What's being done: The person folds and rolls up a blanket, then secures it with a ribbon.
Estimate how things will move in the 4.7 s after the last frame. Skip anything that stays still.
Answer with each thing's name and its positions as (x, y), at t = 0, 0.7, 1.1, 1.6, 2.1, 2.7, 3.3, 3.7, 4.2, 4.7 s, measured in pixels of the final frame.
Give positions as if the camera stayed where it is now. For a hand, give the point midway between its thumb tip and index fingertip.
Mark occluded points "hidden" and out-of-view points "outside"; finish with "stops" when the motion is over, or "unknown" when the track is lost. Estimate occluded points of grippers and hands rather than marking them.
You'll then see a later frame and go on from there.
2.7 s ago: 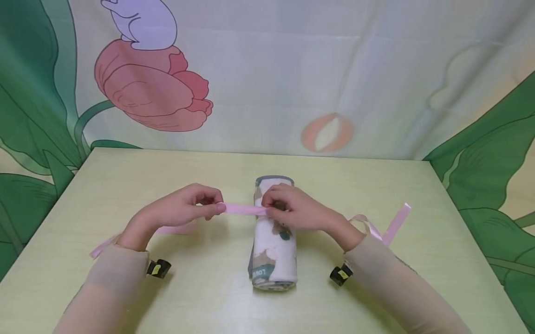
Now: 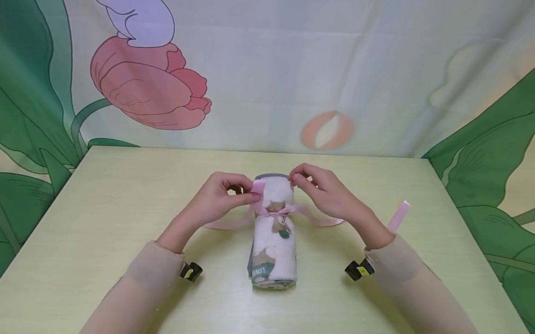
left hand: (253, 195) (248, 193) (244, 191) (243, 191) (249, 197) (248, 203) (261, 198) (265, 196) (252, 198) (246, 203)
right hand: (283, 179) (301, 212) (330, 212) (352, 198) (298, 144) (282, 186) (266, 189) (270, 186) (276, 178) (275, 173)

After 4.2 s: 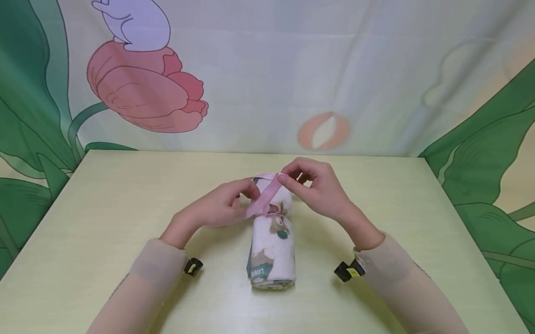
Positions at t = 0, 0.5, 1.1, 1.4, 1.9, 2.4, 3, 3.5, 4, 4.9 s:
left hand: (250, 199) (244, 204) (212, 200) (227, 201) (251, 205) (235, 212) (241, 188) (218, 180) (219, 224) (226, 252)

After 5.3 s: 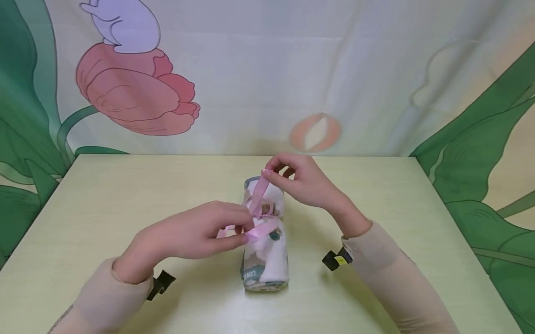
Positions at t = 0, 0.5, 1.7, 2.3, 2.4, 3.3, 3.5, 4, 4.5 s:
pink satin ribbon: (257, 212) (255, 203) (254, 213) (269, 217) (272, 218) (254, 213) stops
left hand: (244, 235) (279, 232) (227, 241) (258, 211) (261, 212) (250, 188) (252, 188) (241, 188) (238, 188)
right hand: (259, 176) (262, 178) (258, 181) (254, 179) (254, 178) (253, 180) (253, 181) (259, 201) (259, 224)

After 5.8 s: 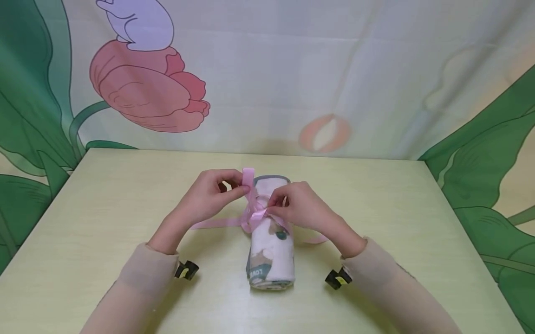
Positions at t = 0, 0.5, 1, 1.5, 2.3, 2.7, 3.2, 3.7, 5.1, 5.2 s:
left hand: (246, 187) (246, 189) (247, 191) (247, 192) (246, 192) (247, 192) (245, 192) (238, 194) (222, 202) (223, 202)
right hand: (264, 207) (266, 200) (264, 196) (268, 193) (267, 194) (265, 196) (269, 195) (281, 190) (304, 194) (298, 191)

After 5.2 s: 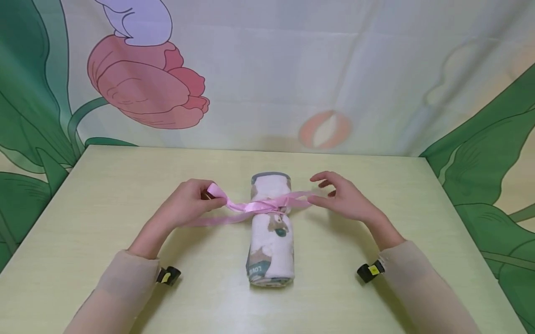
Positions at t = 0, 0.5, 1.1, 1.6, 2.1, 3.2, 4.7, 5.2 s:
left hand: (223, 199) (228, 195) (227, 193) (226, 194) (227, 193) (239, 189) (234, 195) (232, 195)
right hand: (298, 189) (256, 205) (269, 221) (306, 227) (291, 200) (285, 196) (274, 218) (292, 231)

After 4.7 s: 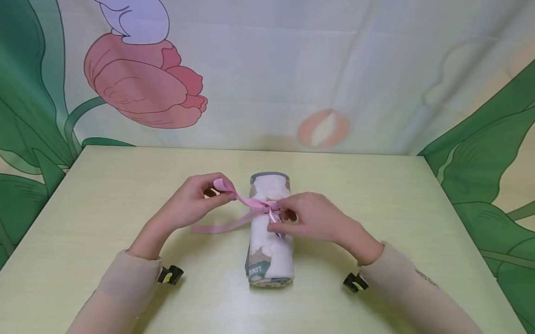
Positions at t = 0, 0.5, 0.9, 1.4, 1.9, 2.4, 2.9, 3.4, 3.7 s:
left hand: (232, 194) (231, 194) (231, 193) (233, 191) (231, 191) (224, 196) (218, 201) (221, 203) (230, 207)
right hand: (274, 217) (291, 230) (303, 231) (279, 187) (276, 201) (287, 206) (298, 207) (293, 201) (277, 212)

